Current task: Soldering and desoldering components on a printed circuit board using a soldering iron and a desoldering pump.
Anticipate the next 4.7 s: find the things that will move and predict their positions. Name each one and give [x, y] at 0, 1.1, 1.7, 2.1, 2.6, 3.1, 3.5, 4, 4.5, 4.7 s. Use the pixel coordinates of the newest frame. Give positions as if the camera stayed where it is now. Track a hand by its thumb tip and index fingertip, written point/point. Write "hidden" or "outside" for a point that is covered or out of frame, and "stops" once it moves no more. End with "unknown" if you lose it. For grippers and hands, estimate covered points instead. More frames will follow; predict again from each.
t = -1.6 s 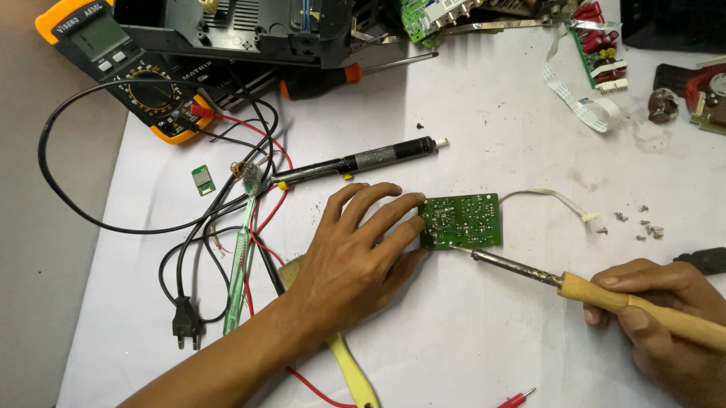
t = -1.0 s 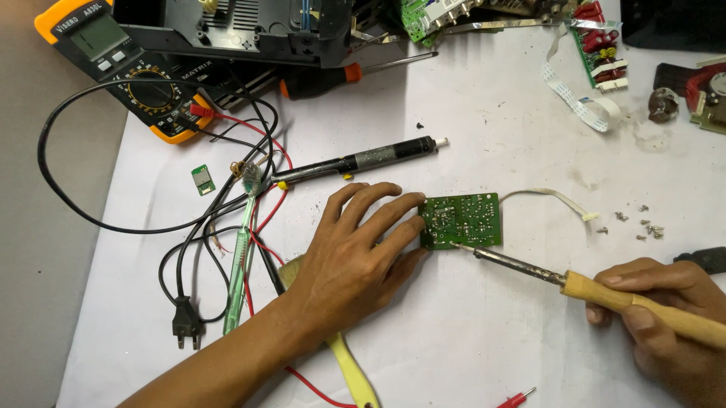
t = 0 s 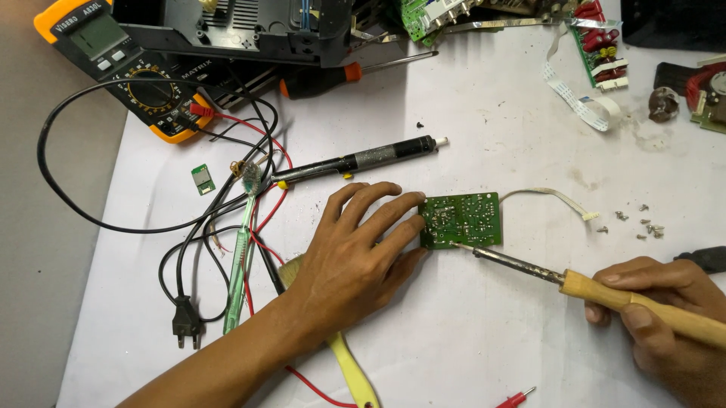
wooden-handled soldering iron: [577, 284] [587, 281] [597, 269] stops
black and yellow desoldering pump: [358, 161] [358, 161] [358, 161] [354, 161] [253, 175] [191, 216] [244, 199] [226, 185] [248, 196] [227, 175]
left hand: [420, 241]/[421, 222] [421, 241]/[420, 225] [351, 182]/[349, 161] [329, 173]/[333, 150] [244, 165]/[215, 142] [6, 230]/[189, 236] [226, 203]/[245, 180] [114, 165]/[216, 125] [214, 153]/[186, 81] [249, 178]/[181, 55]
right hand: [628, 301]/[621, 285] [642, 290]/[631, 279] [653, 281]/[638, 270] [656, 277]/[640, 266] [660, 281]/[643, 271] [664, 283]/[643, 271] stops

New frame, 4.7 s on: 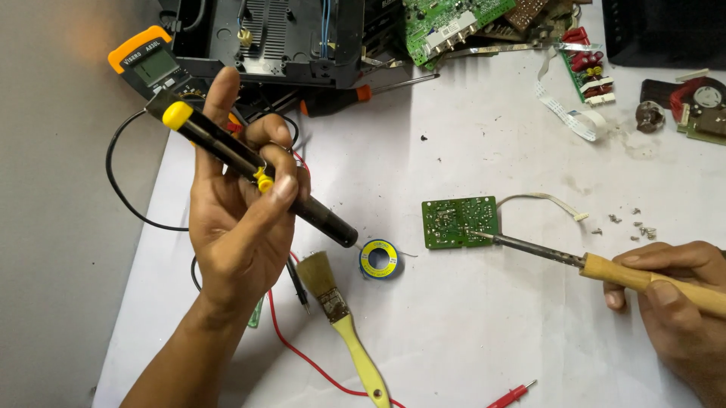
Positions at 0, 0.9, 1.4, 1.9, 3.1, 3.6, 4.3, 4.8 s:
wooden-handled soldering iron: [597, 267] [597, 268] [594, 270] [594, 271] [594, 271] [579, 278] [569, 291] [570, 289]
black and yellow desoldering pump: [260, 173] [229, 175] [241, 169] [240, 164] [230, 165] [310, 197] [364, 215] [363, 207]
left hand: [279, 174]/[228, 80] [209, 165]/[240, 198] [221, 158]/[254, 172] [209, 164]/[256, 160] [211, 164]/[245, 166] [320, 200]/[313, 193] [380, 229]/[364, 207] [376, 219]/[363, 198]
right hand: [656, 278]/[636, 266] [654, 277]/[632, 266] [650, 277]/[633, 269] [654, 282]/[634, 269] [659, 286]/[634, 267] [631, 297]/[622, 278] [618, 314]/[613, 291] [616, 311]/[610, 286]

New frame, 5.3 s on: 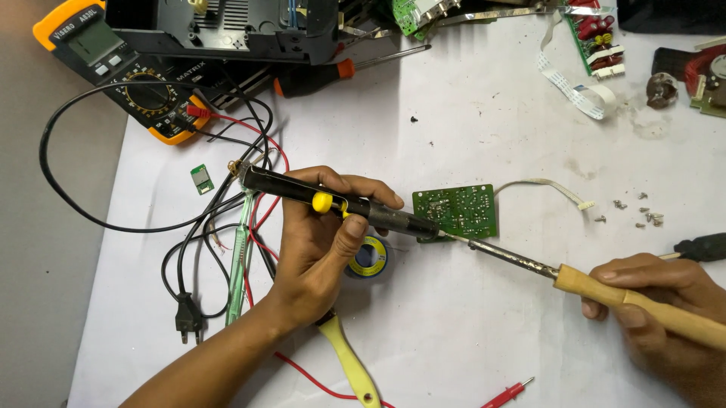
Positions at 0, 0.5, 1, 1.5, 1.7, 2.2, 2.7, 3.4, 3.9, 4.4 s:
wooden-handled soldering iron: [572, 281] [573, 281] [570, 283] [571, 283] [571, 282] [571, 282] [571, 282] [588, 285] [580, 274] [576, 270]
black and yellow desoldering pump: [343, 205] [342, 206] [338, 199] [340, 202] [343, 205] [348, 208] [353, 215] [323, 208] [271, 178] [295, 171]
left hand: [357, 218]/[342, 194] [357, 217]/[341, 195] [351, 211]/[337, 190] [354, 212]/[338, 192] [357, 216]/[342, 193] [364, 220]/[346, 196] [372, 230]/[354, 204] [336, 219]/[327, 200] [281, 181]/[275, 159] [299, 168]/[294, 149]
right hand: [625, 302]/[617, 276] [625, 303]/[617, 276] [623, 306]/[613, 278] [624, 304]/[615, 278] [623, 305]/[614, 276] [624, 303]/[616, 277] [622, 302]/[613, 276] [655, 303]/[631, 279] [637, 285]/[625, 270] [629, 286]/[619, 271]

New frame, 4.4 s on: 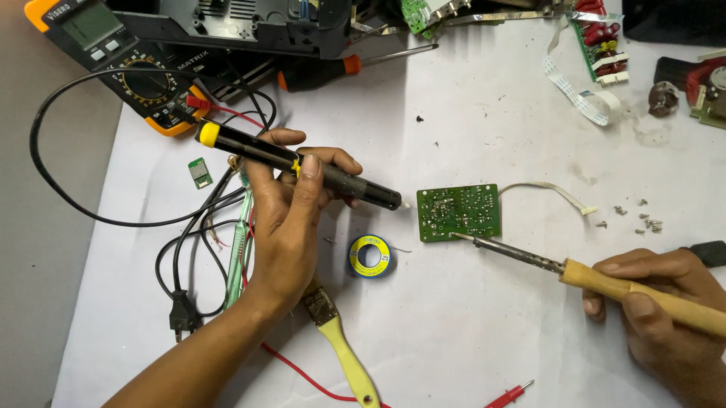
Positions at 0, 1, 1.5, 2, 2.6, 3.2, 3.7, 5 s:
black and yellow desoldering pump: [303, 168] [315, 170] stops
left hand: [308, 164]/[302, 144] [322, 166]/[313, 148] stops

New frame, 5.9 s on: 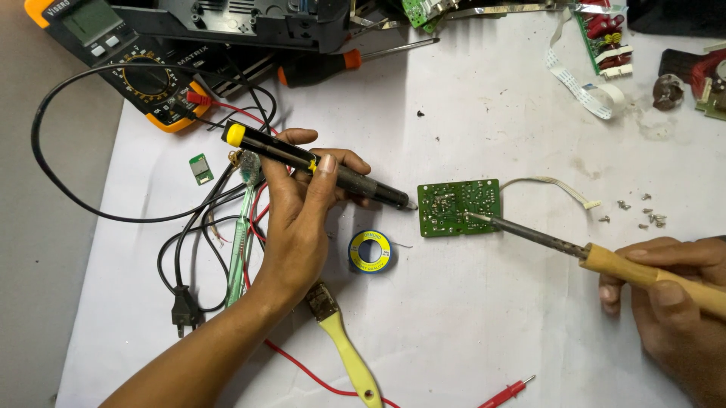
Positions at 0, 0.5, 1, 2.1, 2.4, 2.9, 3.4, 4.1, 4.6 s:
wooden-handled soldering iron: [599, 260] [582, 268] [575, 279] [567, 284] [564, 285] [555, 288] [563, 285] [568, 285] [568, 280]
black and yellow desoldering pump: [319, 169] [314, 168] [306, 169] [318, 185] [307, 178] [322, 179] [322, 176] [346, 186] [332, 183]
small green circuit board with white lead: [459, 207] [459, 207] [459, 207] [459, 207] [459, 207] [459, 207] [459, 207] [470, 203] [474, 202]
left hand: [325, 162]/[315, 143] [321, 161]/[312, 142] [311, 163]/[304, 140] [328, 195]/[323, 167] [322, 185]/[317, 164] [336, 184]/[331, 166] [336, 182]/[332, 163] [367, 196]/[352, 175] [351, 191]/[335, 169]
right hand: [662, 278]/[643, 259] [641, 288]/[624, 263] [632, 303]/[622, 275] [619, 312]/[609, 281] [614, 318]/[604, 283] [598, 320]/[590, 286] [610, 317]/[604, 283] [616, 318]/[610, 283] [617, 307]/[611, 278]

